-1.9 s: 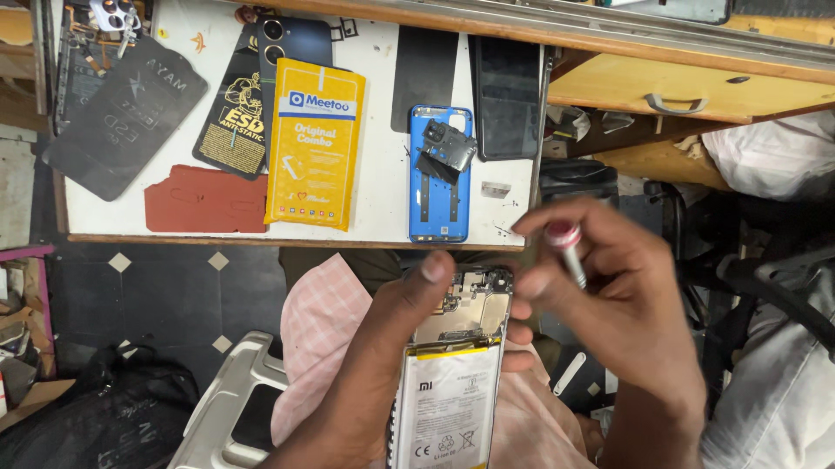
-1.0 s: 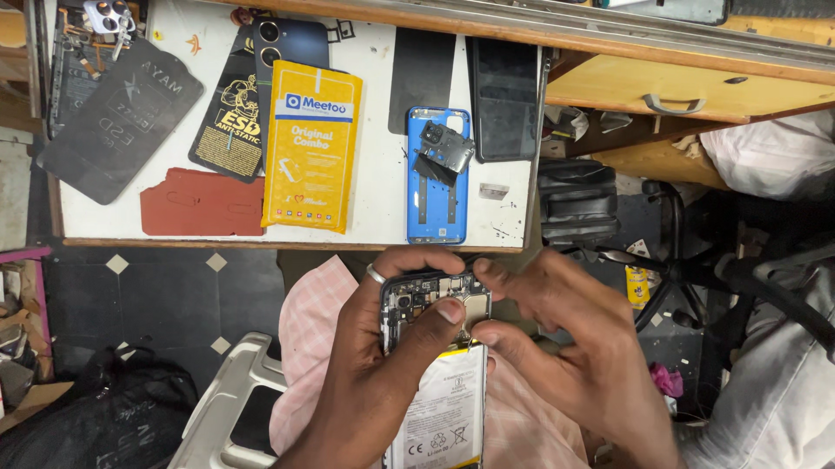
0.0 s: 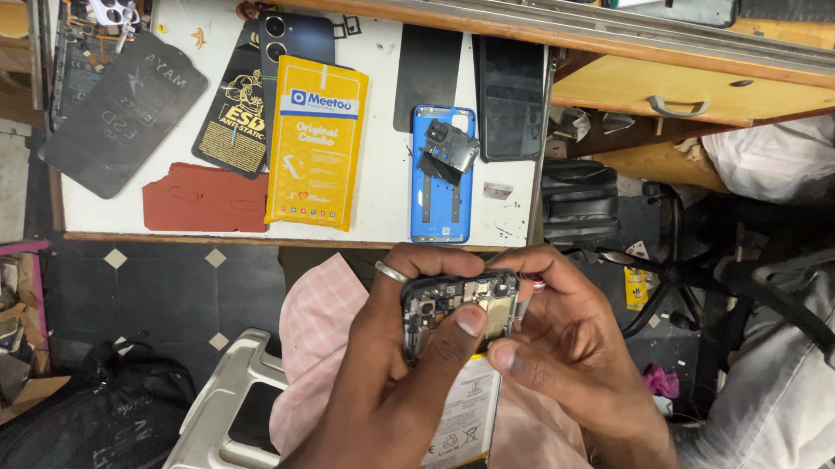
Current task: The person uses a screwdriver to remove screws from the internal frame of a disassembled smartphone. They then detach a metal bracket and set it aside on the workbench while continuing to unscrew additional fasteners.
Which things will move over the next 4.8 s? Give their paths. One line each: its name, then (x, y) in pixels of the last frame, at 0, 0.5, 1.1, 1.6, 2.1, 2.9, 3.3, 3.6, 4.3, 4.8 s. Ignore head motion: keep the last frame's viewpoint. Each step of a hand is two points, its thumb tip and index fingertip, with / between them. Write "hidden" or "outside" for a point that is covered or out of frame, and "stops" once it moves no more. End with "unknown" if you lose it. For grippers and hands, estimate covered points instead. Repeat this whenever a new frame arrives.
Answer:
opened smartphone with exposed battery: (457, 384) (470, 371) (438, 339) (486, 311) (541, 265) (555, 273) (502, 369) (483, 368) (466, 374) (466, 371)
silver screwdriver with red cap: (523, 302) (528, 284) (515, 348) (573, 318) hidden hidden hidden hidden (692, 338) (626, 335)
left hand: (479, 312)/(477, 275) (491, 327)/(489, 291) (426, 259)/(420, 214) (416, 270)/(431, 250) (451, 303)/(450, 255) (462, 352)/(453, 271) (421, 283)/(422, 260) (418, 314)/(390, 270) (373, 261)/(484, 258) (397, 261)/(504, 251)
right hand: (495, 353)/(492, 274) (497, 361)/(498, 273) (475, 404)/(463, 336) (527, 351)/(531, 334) (608, 247)/(606, 234) (635, 248)/(634, 222) (472, 346)/(496, 277) (466, 348)/(495, 246) (773, 339)/(681, 312) (625, 315)/(709, 297)

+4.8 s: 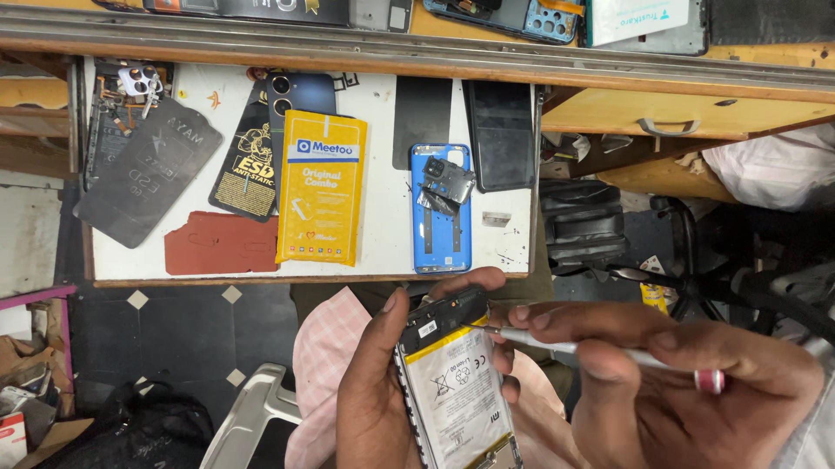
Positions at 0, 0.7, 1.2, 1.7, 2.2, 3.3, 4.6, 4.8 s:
silver screwdriver with red cap: (600, 353) (552, 346) (563, 315) (576, 324) (579, 333) (602, 322) (600, 330) (598, 332)
left hand: (391, 290)/(492, 276) (388, 290)/(464, 278) (390, 288)/(482, 288) (394, 289)/(485, 287) (400, 293)/(485, 288) (388, 285)/(495, 284) (391, 288)/(490, 282) (390, 290)/(489, 281)
right hand: (597, 334)/(675, 314) (522, 348)/(565, 323) (538, 319)/(583, 269) (540, 312)/(608, 262) (547, 334)/(617, 281) (590, 306)/(649, 276) (581, 320)/(655, 279) (574, 336)/(642, 294)

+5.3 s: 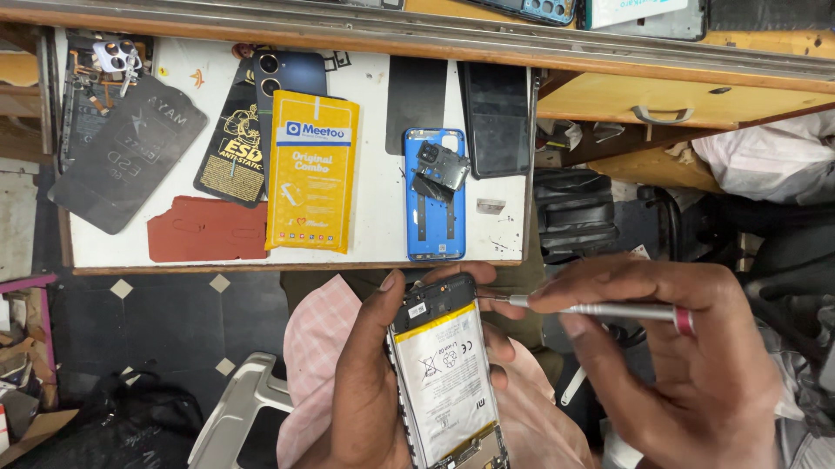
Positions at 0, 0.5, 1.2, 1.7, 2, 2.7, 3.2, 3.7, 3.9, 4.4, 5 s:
opened smartphone with exposed battery: (447, 382) (450, 378) (451, 380) (449, 381) (449, 379) (448, 377) (443, 351) (442, 326) (441, 331) (444, 351) (448, 354)
silver screwdriver with red cap: (587, 307) (591, 305) (593, 302) (587, 302) (587, 298) (615, 276) (560, 243) (563, 240) (571, 245) (571, 264) (569, 270)
left hand: (384, 273)/(488, 272) (390, 276)/(474, 267) (398, 275)/(483, 271) (397, 270)/(484, 270) (396, 268)/(486, 272) (391, 268)/(476, 243) (398, 239)/(481, 235) (400, 221)/(464, 213) (397, 226)/(464, 217) (398, 237)/(486, 240) (404, 242)/(485, 244)
right hand: (575, 318)/(623, 286) (572, 319)/(626, 278) (568, 300)/(630, 273) (576, 308)/(629, 274) (570, 298)/(627, 260) (590, 270)/(669, 236) (543, 247)/(588, 207) (547, 241)/(590, 205) (556, 245)/(604, 209) (550, 262)/(603, 229) (547, 260)/(604, 237)

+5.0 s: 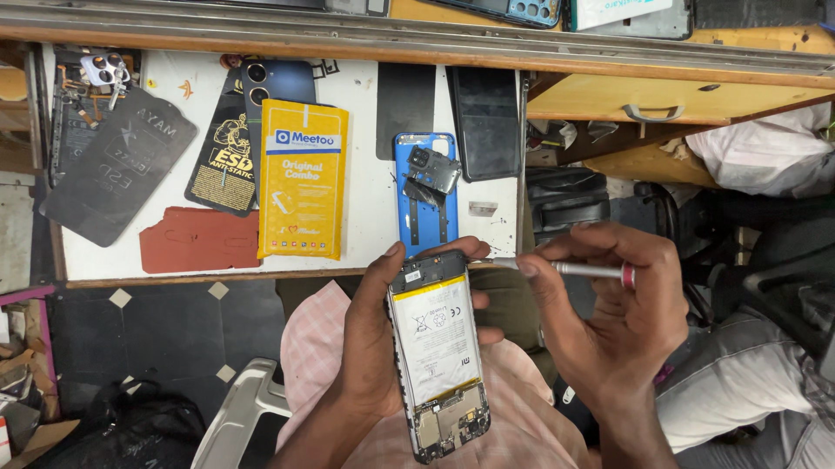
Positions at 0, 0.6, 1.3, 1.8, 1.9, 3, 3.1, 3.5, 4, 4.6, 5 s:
opened smartphone with exposed battery: (438, 354) (442, 355) (431, 356) (433, 358) (434, 357) (436, 357) (436, 357) (435, 356) (433, 351) (442, 336) (418, 326)
silver screwdriver with red cap: (555, 267) (541, 267) (533, 262) (537, 263) (543, 260) (545, 260) (543, 263) (536, 273) (562, 255) (556, 242) (575, 249)
left hand: (391, 244)/(473, 243) (398, 251)/(473, 245) (380, 245)/(465, 244) (385, 250)/(466, 249) (386, 253)/(465, 249) (389, 246)/(472, 247) (391, 245)/(473, 246) (391, 244)/(472, 245) (388, 240)/(461, 234) (402, 234)/(474, 225) (370, 229)/(431, 230)
right hand: (533, 257)/(588, 233) (515, 268)/(570, 241) (506, 268)/(561, 221) (514, 272)/(563, 237) (520, 261)/(570, 231) (525, 263)/(574, 234) (538, 276)/(571, 247) (516, 291)/(559, 260) (551, 259)/(595, 229) (543, 245)/(582, 216) (567, 245)/(608, 224)

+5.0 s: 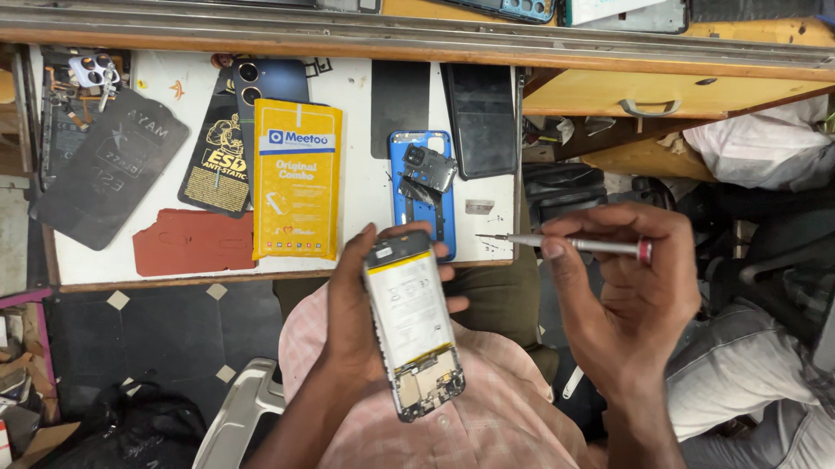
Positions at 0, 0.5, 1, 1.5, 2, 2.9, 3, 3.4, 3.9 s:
opened smartphone with exposed battery: (412, 323) (420, 354) (427, 359) (424, 359) (429, 361) (434, 362) (434, 362) (427, 362) (426, 364)
silver screwdriver with red cap: (568, 244) (547, 276) (541, 279) (539, 282) (550, 281) (539, 285) (539, 287) (524, 278) (521, 264)
left hand: (363, 227)/(425, 226) (369, 245)/(450, 240) (379, 247)/(461, 242) (377, 246)/(457, 241) (382, 247)/(465, 244) (393, 255)/(462, 249) (389, 256)/(461, 250) (380, 247)/(458, 248) (382, 248)/(456, 251)
right hand: (560, 240)/(600, 218) (531, 271)/(584, 247) (521, 280)/(573, 251) (519, 283)/(573, 252) (535, 277)/(592, 250) (507, 266)/(576, 269) (504, 273)/(568, 275) (496, 293)/(545, 250) (499, 283)/(536, 238)

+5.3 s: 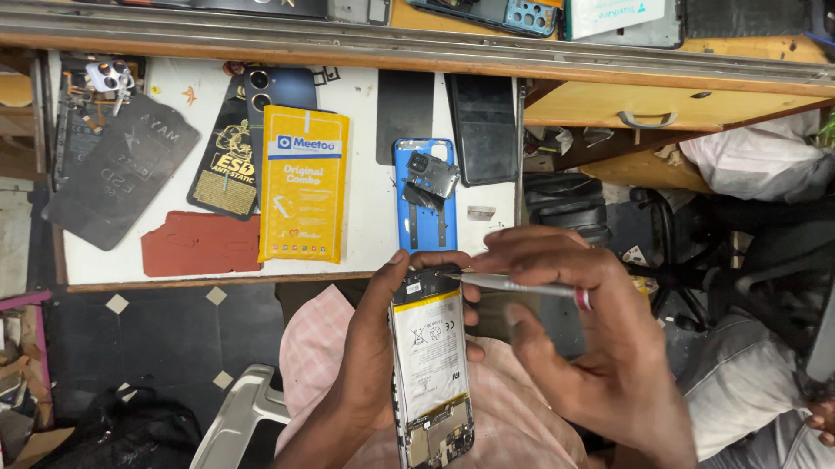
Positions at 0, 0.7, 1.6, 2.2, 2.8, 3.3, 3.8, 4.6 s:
opened smartphone with exposed battery: (431, 369) (433, 367) (440, 372) (437, 370) (409, 366) (407, 363) (403, 360) (426, 370)
silver screwdriver with red cap: (519, 284) (532, 275) (514, 278) (505, 279) (525, 245) (491, 222) (484, 227) (530, 280)
left hand: (392, 254)/(460, 261) (393, 250)/(464, 258) (401, 252)/(468, 260) (381, 253)/(470, 264) (340, 248)/(429, 255) (339, 243)/(426, 250) (334, 238)/(425, 246) (362, 249)/(461, 257)
right hand: (503, 304)/(527, 270) (518, 284)/(550, 247) (463, 289)/(461, 270) (473, 274)/(482, 265) (497, 207)/(496, 204) (473, 215)/(469, 210) (468, 224)/(458, 212) (513, 267)/(566, 258)

